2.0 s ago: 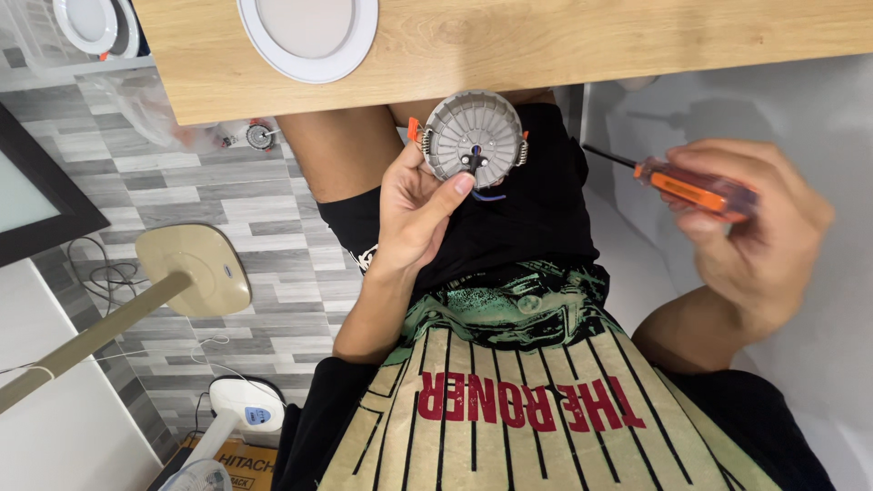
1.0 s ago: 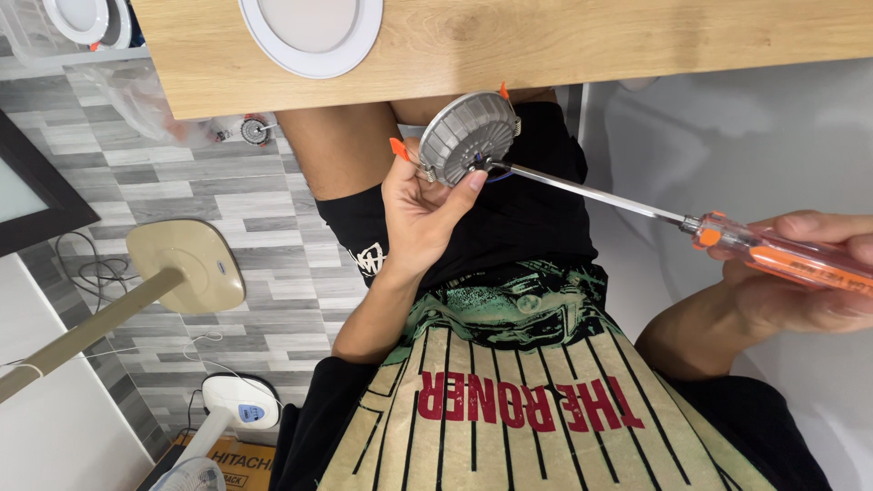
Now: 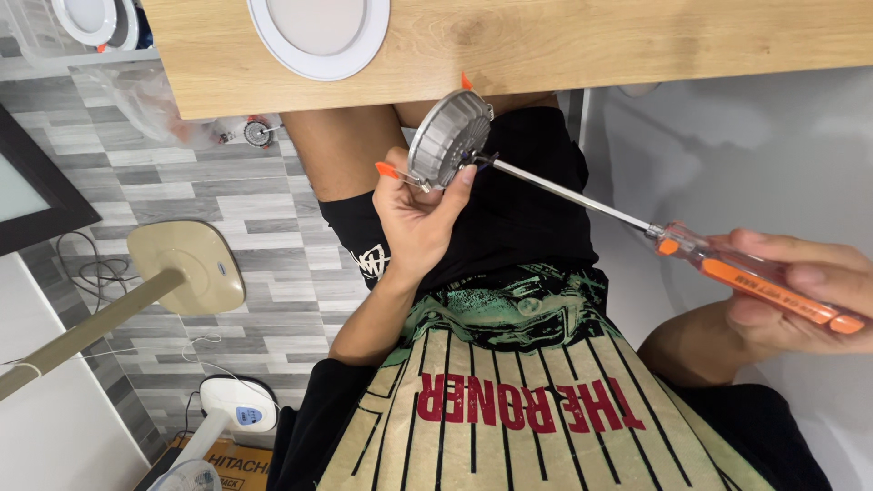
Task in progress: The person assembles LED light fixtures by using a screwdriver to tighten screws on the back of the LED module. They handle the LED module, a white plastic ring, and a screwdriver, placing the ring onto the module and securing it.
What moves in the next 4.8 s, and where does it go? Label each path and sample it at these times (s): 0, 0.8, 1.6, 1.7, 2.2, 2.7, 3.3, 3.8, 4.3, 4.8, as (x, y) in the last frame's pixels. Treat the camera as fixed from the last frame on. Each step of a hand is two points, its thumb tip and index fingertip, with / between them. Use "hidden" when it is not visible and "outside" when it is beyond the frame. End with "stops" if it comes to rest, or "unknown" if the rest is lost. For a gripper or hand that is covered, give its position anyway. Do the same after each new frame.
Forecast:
orange-handled screwdriver: (675, 241) (665, 244) (661, 239) (656, 234) (660, 237) (696, 175) (595, 179) (604, 173) (592, 170) (585, 169)
grey LED module with orange clips: (450, 139) (439, 141) (442, 145) (440, 145) (437, 148) (461, 158) (503, 161) stops
left hand: (470, 180)/(425, 194) (461, 180)/(427, 189) (467, 187)/(436, 197) (463, 185)/(432, 198) (460, 188)/(430, 194) (416, 176)/(428, 144) (465, 182)/(445, 158) (480, 192)/(450, 176) (480, 184)/(452, 164) (480, 183)/(461, 146)
right hand: (740, 314)/(818, 280) (789, 325)/(858, 270) (697, 308)/(769, 260) (697, 289)/(756, 252) (763, 282)/(795, 243) (710, 194)/(691, 172) (542, 191)/(577, 163) (551, 180)/(590, 157) (543, 179)/(579, 153) (541, 183)/(564, 147)

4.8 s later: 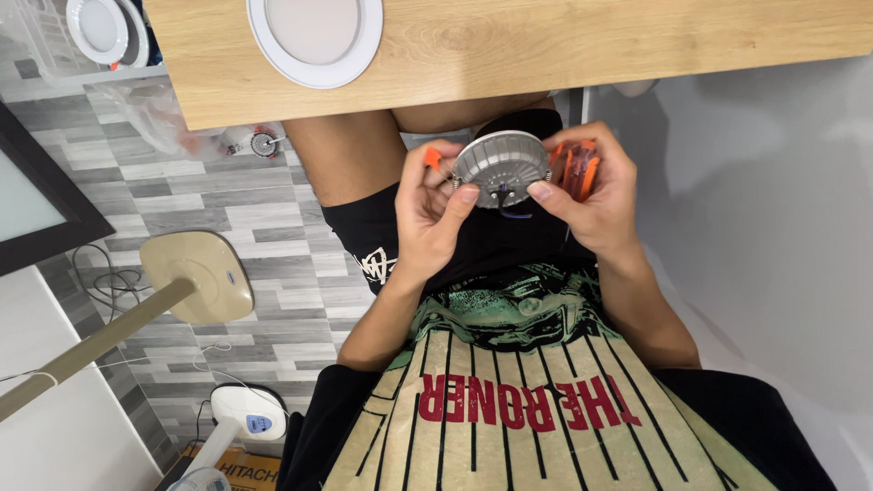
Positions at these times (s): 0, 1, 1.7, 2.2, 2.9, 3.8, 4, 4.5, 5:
orange-handled screwdriver: (576, 175) (568, 215) (539, 169) (535, 166) (628, 188) (604, 5) outside outside outside
grey LED module with orange clips: (502, 168) (486, 170) outside hidden hidden hidden hidden hidden hidden
white plastic ring: (315, 23) (315, 23) (315, 23) (315, 23) (304, 14) (415, 27) (435, 33) (503, 93) (672, 50)
white diffuser disc: (314, 22) (314, 22) (314, 22) (314, 22) (306, 17) (415, 27) (435, 36) (492, 98) (468, 105)
left hand: (474, 190)/(455, 155) (485, 203)/(469, 117) outside unknown
right hand: (533, 189)/(556, 154) (535, 190)/(539, 184) (492, 167)/(496, 158) (492, 160)/(500, 155) (698, 200)/(646, 148) (643, 43)/(669, 1) (637, 34)/outside (567, 109)/(593, 38) (672, 75)/(710, 63)

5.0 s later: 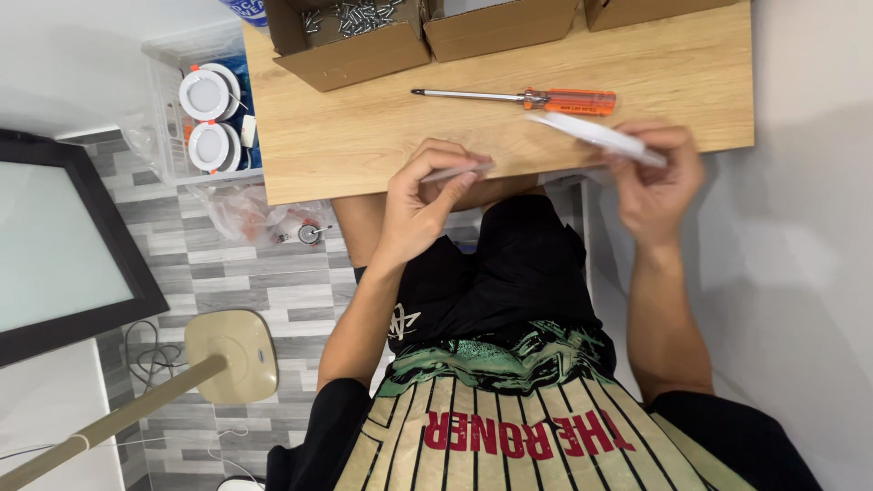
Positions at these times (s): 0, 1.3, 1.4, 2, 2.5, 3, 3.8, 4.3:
white plastic ring: (597, 139) (681, 47) (687, 41) (681, 26) outside outside outside outside
white diffuser disc: (457, 170) outside outside outside stops
left hand: (477, 183)/(476, 174) (521, 46)/(488, 19) (517, 45)/(482, 11) outside outside outside outside outside
right hand: (605, 156)/(629, 147) (703, 61)/(725, 76) (705, 60)/(729, 75) (721, 0)/(760, 6) outside outside outside outside

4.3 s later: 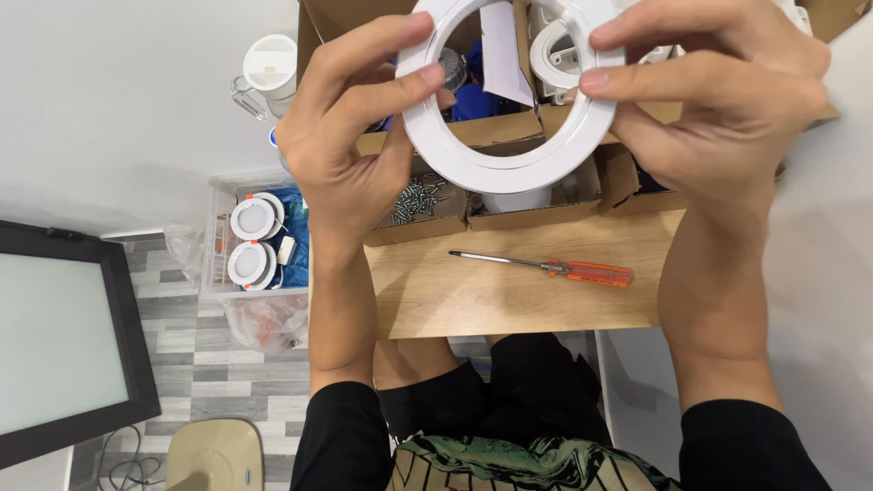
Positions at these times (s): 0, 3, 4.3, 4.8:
white plastic ring: (510, 79) (573, 54) hidden hidden
left hand: (434, 82)/(440, 84) (545, 348)/(511, 272) unknown
right hand: (591, 53)/(596, 84) (518, 232)/(447, 123) (416, 390)/(365, 321) (406, 380)/(367, 319)

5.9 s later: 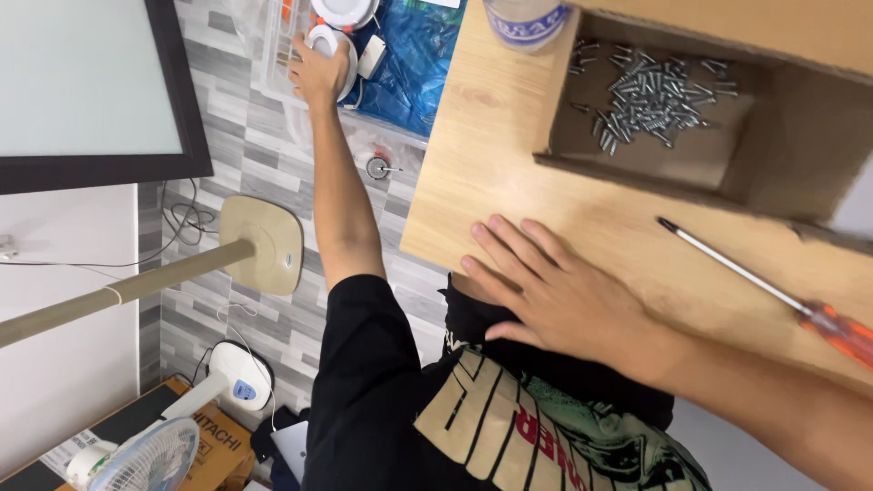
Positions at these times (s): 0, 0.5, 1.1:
white downlight with orange clips and black wire: (323, 52) (308, 152) (634, 397)
left hand: (349, 43)/(300, 34) (286, 154)/(292, 102) (575, 392)/(638, 275)
right hand: (488, 346)/(468, 265) (494, 337)/(472, 270) outside/(686, 427)

